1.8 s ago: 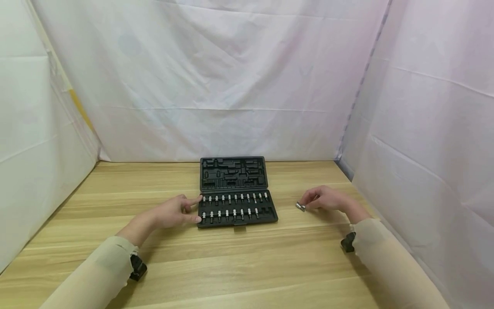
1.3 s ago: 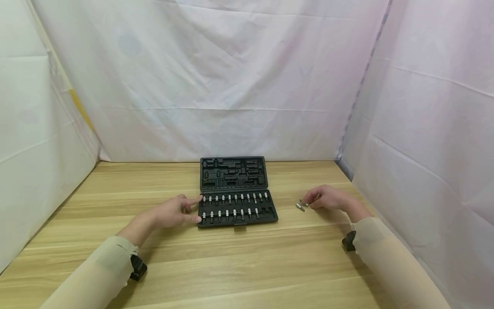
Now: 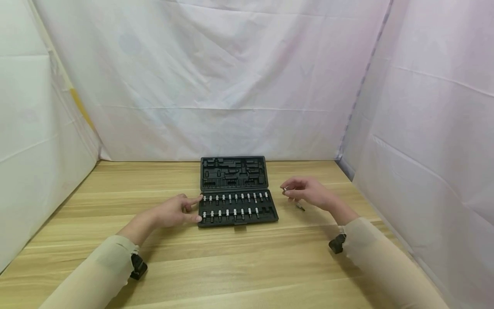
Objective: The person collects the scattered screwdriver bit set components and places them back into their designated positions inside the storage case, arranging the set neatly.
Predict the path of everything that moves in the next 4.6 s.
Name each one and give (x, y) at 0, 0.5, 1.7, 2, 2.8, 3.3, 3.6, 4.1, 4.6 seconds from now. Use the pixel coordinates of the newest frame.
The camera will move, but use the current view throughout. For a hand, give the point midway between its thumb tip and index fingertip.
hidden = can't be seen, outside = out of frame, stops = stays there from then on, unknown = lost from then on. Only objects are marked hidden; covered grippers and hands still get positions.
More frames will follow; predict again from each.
silver screwdriver bit socket: (284, 190) (273, 196) (264, 211) stops
right hand: (285, 191) (274, 197) (263, 210) (262, 208) (263, 209) (274, 202) (291, 199) (301, 207) (302, 209)

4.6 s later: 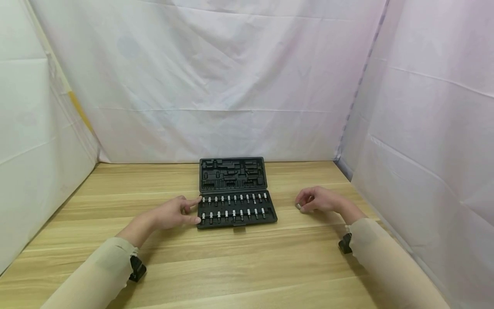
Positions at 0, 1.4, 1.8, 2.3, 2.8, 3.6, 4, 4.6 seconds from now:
silver screwdriver bit socket: (299, 207) (270, 208) stops
right hand: (301, 209) (270, 210) (270, 210) (270, 209) (270, 209) (272, 192) (270, 167) (264, 160)

